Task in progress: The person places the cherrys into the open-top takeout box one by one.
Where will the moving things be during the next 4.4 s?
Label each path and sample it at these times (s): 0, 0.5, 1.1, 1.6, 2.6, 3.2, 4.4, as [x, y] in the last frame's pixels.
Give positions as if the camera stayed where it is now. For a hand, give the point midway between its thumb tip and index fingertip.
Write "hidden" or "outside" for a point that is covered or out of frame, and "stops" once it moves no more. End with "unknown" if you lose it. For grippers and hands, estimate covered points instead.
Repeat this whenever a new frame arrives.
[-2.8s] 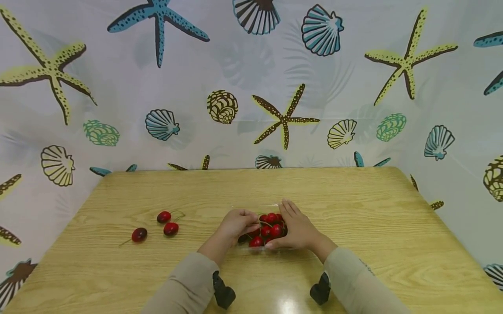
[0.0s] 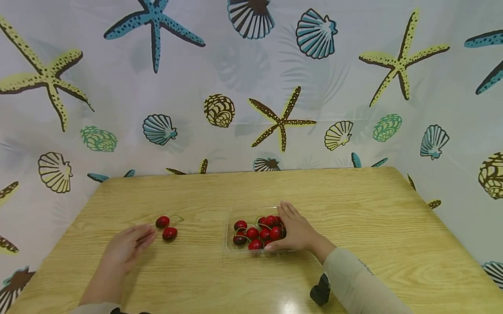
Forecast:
left hand: [149, 217] [132, 223] [117, 234] unknown

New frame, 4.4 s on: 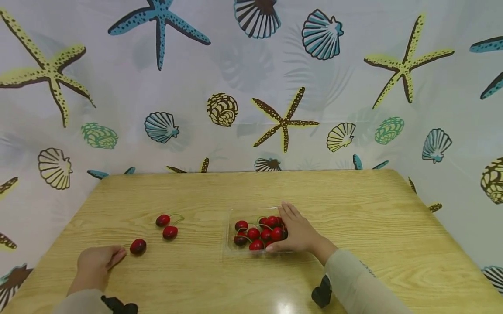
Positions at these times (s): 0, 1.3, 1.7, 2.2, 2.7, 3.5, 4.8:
dark red cherry with stem: [138, 247] [164, 238] [180, 233] [205, 230] [225, 232] [239, 241] [243, 246]
left hand: [123, 239] [148, 218] [161, 211] [184, 208] [204, 209] [220, 216] [224, 216]

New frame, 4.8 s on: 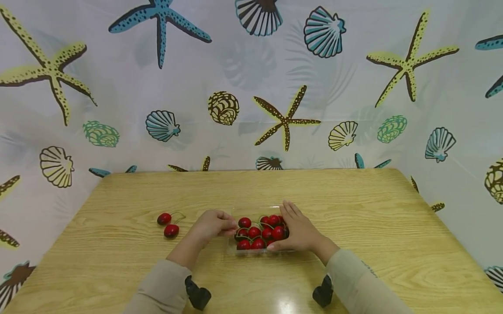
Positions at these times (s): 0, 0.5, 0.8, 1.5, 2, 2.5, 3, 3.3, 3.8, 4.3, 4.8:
pair of red cherries with stems: [167, 225] [167, 225] [167, 225] [167, 225] [167, 225] [167, 225] [169, 226] [169, 229] [171, 236] [178, 237] [188, 230]
left hand: [225, 215] [215, 209] [205, 202] [183, 192] [176, 190] [173, 193] [172, 202] [171, 207] [173, 214] [176, 211] [183, 202]

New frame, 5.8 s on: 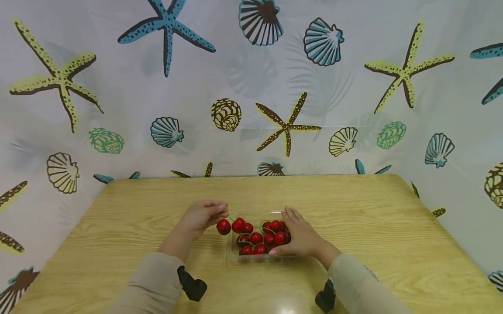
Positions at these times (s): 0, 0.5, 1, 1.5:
pair of red cherries with stems: [231, 226] [247, 225] [256, 228] [258, 234]
left hand: [215, 201] [227, 203] [233, 207] [233, 214]

